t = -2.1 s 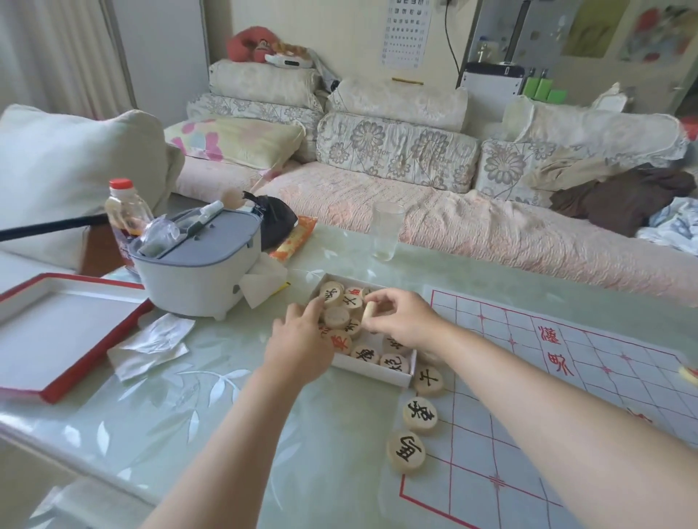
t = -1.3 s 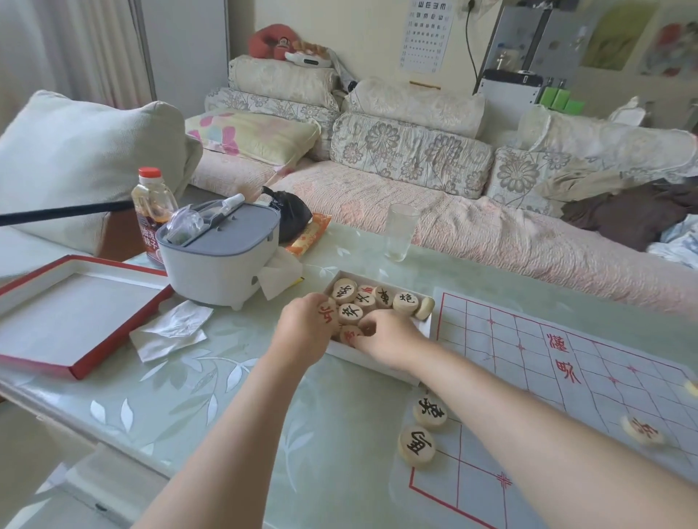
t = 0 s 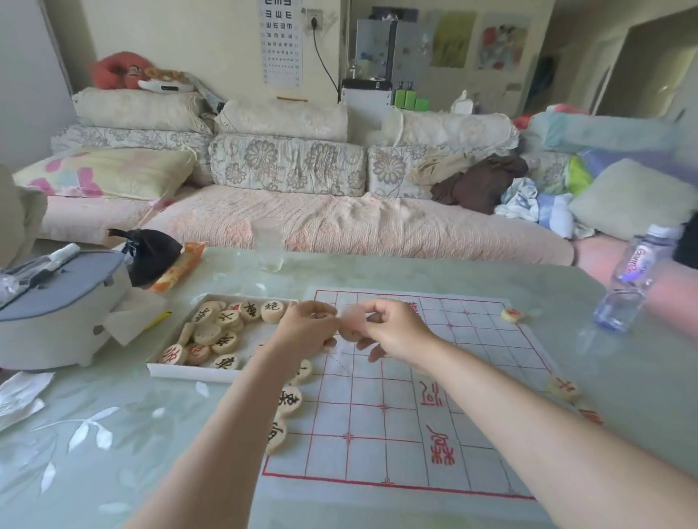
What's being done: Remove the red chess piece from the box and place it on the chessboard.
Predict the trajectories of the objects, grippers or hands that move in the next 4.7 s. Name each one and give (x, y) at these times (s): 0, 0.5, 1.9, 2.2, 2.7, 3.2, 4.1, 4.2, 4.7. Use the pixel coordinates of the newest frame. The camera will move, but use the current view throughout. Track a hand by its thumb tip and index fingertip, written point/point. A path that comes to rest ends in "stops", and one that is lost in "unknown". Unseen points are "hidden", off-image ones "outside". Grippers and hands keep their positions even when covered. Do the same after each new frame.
round wooden red soldier (兵) piece: hidden hidden (566, 413) (554, 403) (484, 404) (513, 490) hidden hidden hidden
round wooden red horse (馬) piece: (352, 323) (466, 332) (610, 448) (610, 454) stops
left hand: (336, 324)/(337, 316) (464, 331)/(457, 330) (593, 438)/(582, 406) (584, 426)/(575, 403) (475, 412)/(471, 380) (478, 449)/(475, 416) (202, 352)/(208, 343) (179, 353)/(183, 343) (166, 347)/(167, 341)
right hand: (349, 323)/(351, 315) (473, 352)/(468, 328) (658, 491)/(656, 460) (582, 428)/(558, 374) (491, 421)/(484, 389) (543, 519)/(505, 465) (269, 352)/(258, 348) (248, 350)/(233, 345) (196, 353)/(180, 345)

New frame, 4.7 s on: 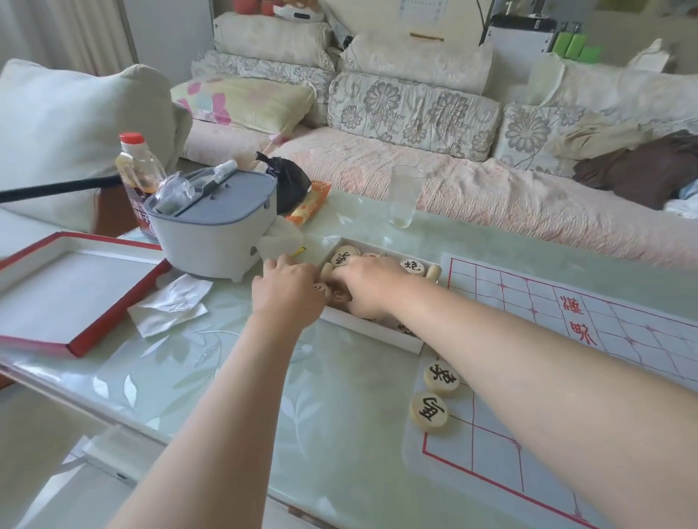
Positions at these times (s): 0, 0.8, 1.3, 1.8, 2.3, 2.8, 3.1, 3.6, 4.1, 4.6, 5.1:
round wooden red cannon (炮) piece: (346, 297) (353, 296) (535, 308) (696, 341) (662, 322) (660, 324) stops
round wooden red general (帥) piece: (322, 290) (342, 278) (515, 307) (655, 343) (650, 336) (697, 323) outside outside outside stops
left hand: (319, 284)/(316, 278) (339, 263)/(328, 269) (491, 294)/(500, 286) (626, 338)/(635, 325) (626, 332)/(634, 320) (685, 324)/(667, 319) outside outside outside (592, 327)/(589, 317) (383, 303)/(394, 292)
right hand: (344, 298)/(327, 285) (357, 312)/(352, 283) (538, 331)/(533, 300) (696, 359)/(697, 332) (672, 330)/(665, 312) outside/(683, 307) outside outside outside (643, 332)/(616, 320) (435, 295)/(412, 280)

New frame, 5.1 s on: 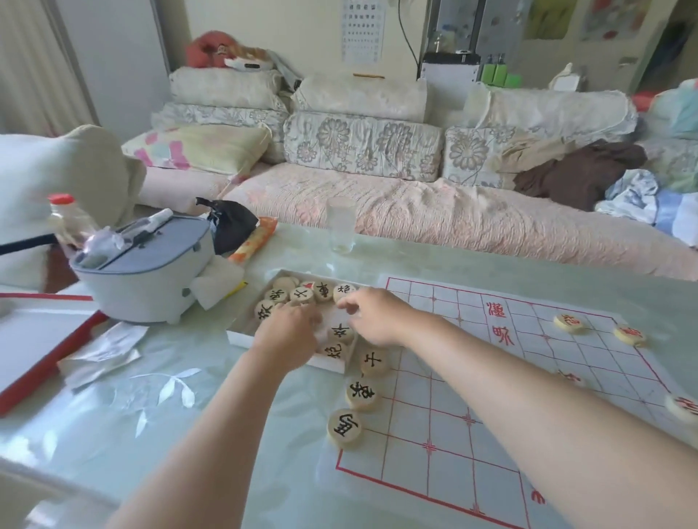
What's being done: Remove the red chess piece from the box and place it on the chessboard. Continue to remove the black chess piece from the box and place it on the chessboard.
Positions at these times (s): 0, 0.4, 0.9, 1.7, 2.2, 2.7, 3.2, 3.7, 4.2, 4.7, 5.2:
round wooden black soldier (卒) piece: (340, 332) (338, 331) (360, 317) (445, 425) (456, 457) (456, 457) (456, 457) (444, 430) (493, 502) (481, 506) (477, 505)
round wooden black chariot (車) piece: (307, 343) (308, 343) (311, 332) (402, 380) (385, 394) (356, 458) (339, 462) stops
left hand: (307, 328)/(321, 317) (291, 334)/(305, 342) (304, 321)/(305, 318) (394, 369)/(392, 363) (382, 386)/(378, 382) (347, 429)/(341, 412) (335, 476)/(335, 438) (386, 444)/(383, 418) (464, 503)/(461, 453) outside/(478, 486) (360, 371)/(361, 364)
right hand: (355, 316)/(336, 304) (337, 339)/(326, 316) (364, 312)/(358, 304) (439, 406)/(437, 407) (390, 420)/(385, 376) (350, 494)/(368, 442) (329, 502)/(351, 441) (437, 444)/(417, 395) (491, 506)/(468, 468) outside/(477, 484) (381, 393)/(385, 382)

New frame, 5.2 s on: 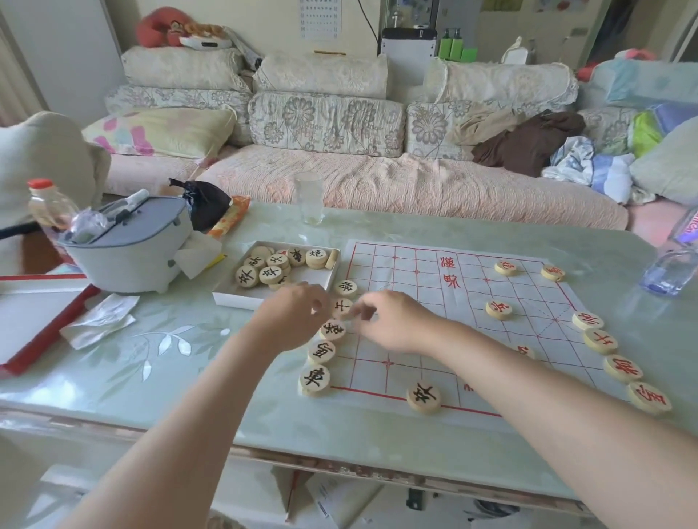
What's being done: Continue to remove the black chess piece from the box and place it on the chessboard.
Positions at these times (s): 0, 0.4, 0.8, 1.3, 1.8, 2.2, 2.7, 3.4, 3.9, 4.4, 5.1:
round wooden black soldier (卒) piece: (270, 274) (270, 274) (268, 273) (261, 255) (246, 262) (274, 254) (384, 274) (404, 284) (417, 283) (421, 299) hidden
round wooden black soldier (卒) piece: (281, 283) (281, 283) (281, 283) (281, 283) (277, 279) (304, 259) (422, 312) (420, 339) stops
left hand: (329, 309)/(329, 305) (254, 283)/(255, 264) (252, 278)/(256, 271) (264, 260)/(257, 234) (255, 267)/(246, 251) (287, 254)/(273, 243) (392, 287)/(389, 261) (407, 289)/(405, 272) (412, 283)/(409, 280) (405, 298)/(407, 283) (288, 274)/(290, 263)
right hand: (346, 322)/(350, 316) (297, 286)/(297, 272) (256, 281)/(276, 267) (262, 269)/(259, 242) (268, 283)/(282, 272) (292, 264)/(306, 262) (416, 315)/(417, 298) (420, 305)/(418, 277) (409, 295)/(411, 274) (413, 300)/(416, 281) (317, 254)/(316, 238)

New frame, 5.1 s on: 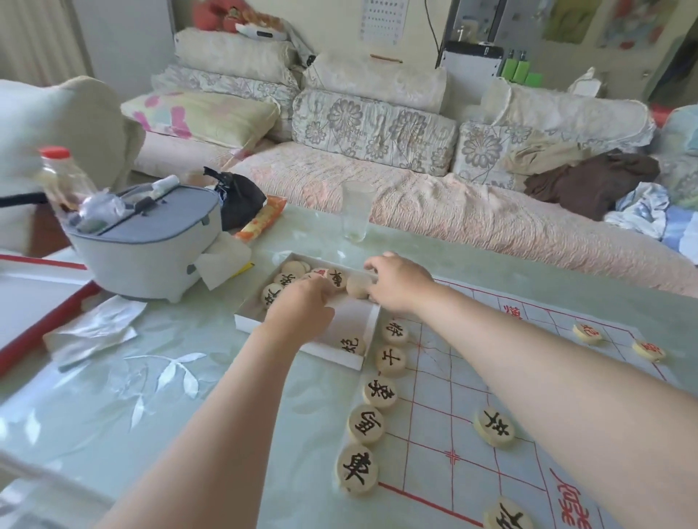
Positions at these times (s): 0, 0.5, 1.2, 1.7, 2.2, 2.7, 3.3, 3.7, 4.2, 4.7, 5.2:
round wooden black cannon (炮) piece: (358, 285) (353, 287) (308, 288) (311, 286) (342, 283) (365, 277) (422, 276) (466, 286) (458, 290) (451, 293) (451, 293)
round wooden black chariot (車) piece: (336, 279) (336, 279) (335, 276) (335, 279) (403, 251) (403, 269) stops
round wooden red soldier (兵) piece: hidden hidden hidden hidden (357, 296) hidden hidden hidden hidden (353, 292) (324, 277)
left hand: (327, 305)/(332, 290) (329, 303)/(328, 282) (294, 293)/(310, 270) (319, 298)/(310, 274) (338, 287)/(342, 262) (368, 278)/(365, 267) (426, 271)/(411, 272) (386, 301)/(385, 286) (353, 290)/(364, 268) (333, 296)/(337, 273) (319, 272)/(327, 259)
right hand: (365, 284)/(365, 263) (344, 299)/(356, 277) (337, 282)/(329, 259) (333, 283)/(332, 268) (397, 253)/(402, 245) (398, 268)/(404, 258) (413, 298)/(411, 272) (456, 295)/(464, 285) (431, 280)/(432, 266) (349, 302)/(341, 280) (354, 284)/(353, 270)

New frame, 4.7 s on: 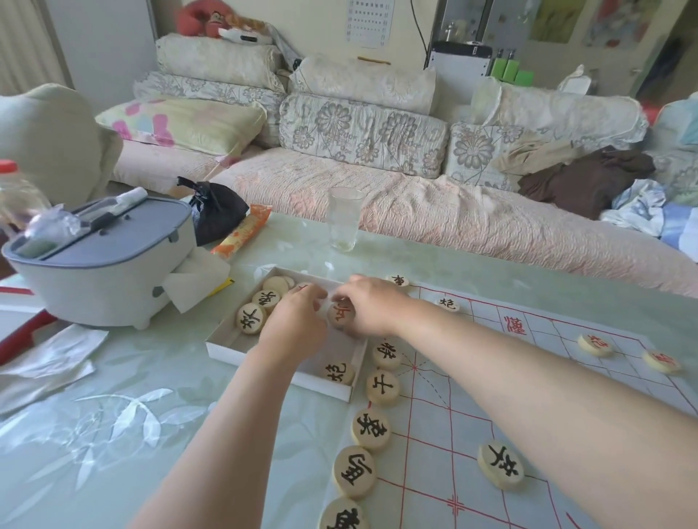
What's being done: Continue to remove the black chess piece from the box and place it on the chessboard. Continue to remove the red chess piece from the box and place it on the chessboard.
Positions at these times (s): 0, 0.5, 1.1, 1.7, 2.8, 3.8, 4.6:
round wooden black horse (馬) piece: (352, 301) (352, 302) (337, 311) (395, 290) stops
round wooden red soldier (兵) piece: (340, 311) (305, 296) (313, 298) (340, 298) (646, 401) (607, 363) (600, 366)
left hand: (318, 315)/(322, 290) (301, 290)/(310, 275) (314, 310)/(317, 282) (339, 298)/(337, 278) (611, 379)/(607, 385) (621, 425)/(622, 401) (338, 328)/(340, 313)
right hand: (336, 321)/(328, 296) (341, 301)/(341, 284) (328, 315)/(340, 300) (393, 296)/(407, 304) (600, 412)/(587, 364) (579, 365)/(584, 347) (399, 327)/(384, 319)

